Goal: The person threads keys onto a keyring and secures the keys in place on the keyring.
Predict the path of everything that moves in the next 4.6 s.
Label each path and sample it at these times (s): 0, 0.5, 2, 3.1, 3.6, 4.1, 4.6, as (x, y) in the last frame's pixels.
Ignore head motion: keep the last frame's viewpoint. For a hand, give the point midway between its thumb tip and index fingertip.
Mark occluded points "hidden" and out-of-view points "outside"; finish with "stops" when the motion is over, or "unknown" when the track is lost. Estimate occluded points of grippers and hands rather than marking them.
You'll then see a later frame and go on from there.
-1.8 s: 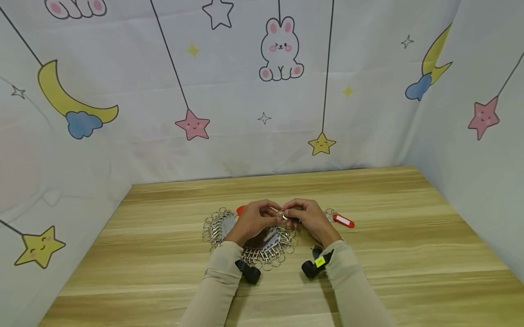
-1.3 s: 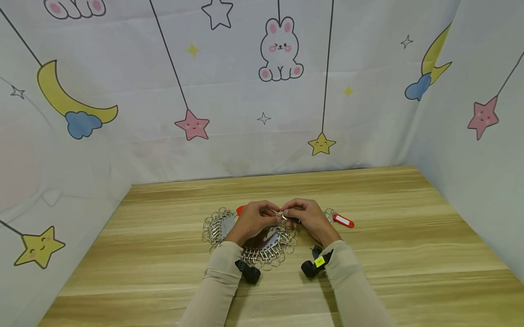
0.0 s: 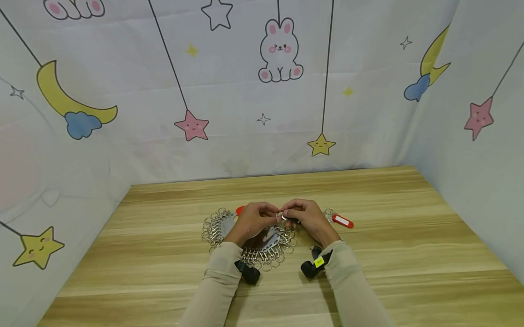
left hand: (276, 215) (276, 215) (275, 215) (274, 216) (276, 217) (276, 221) (287, 227)
right hand: (278, 210) (278, 210) (276, 212) (276, 212) (282, 207) (294, 199) (326, 201)

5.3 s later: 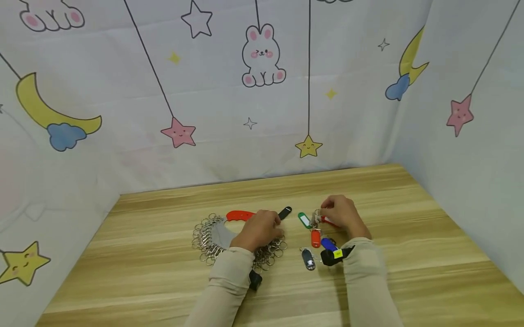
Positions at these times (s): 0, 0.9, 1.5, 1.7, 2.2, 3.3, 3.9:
red key tag with white label and key: (328, 220) (326, 201) (295, 223) (289, 225) stops
left hand: (278, 228) (272, 222) (268, 220) stops
right hand: (316, 209) (319, 189) (278, 212) (275, 218) stops

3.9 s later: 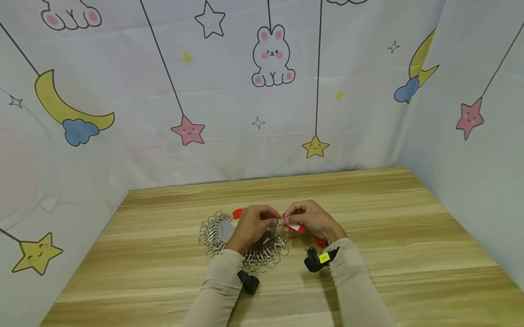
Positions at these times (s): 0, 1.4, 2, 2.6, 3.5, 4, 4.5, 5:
red key tag with white label and key: (296, 227) (293, 229) (292, 227) (289, 216) (286, 219) (290, 226) stops

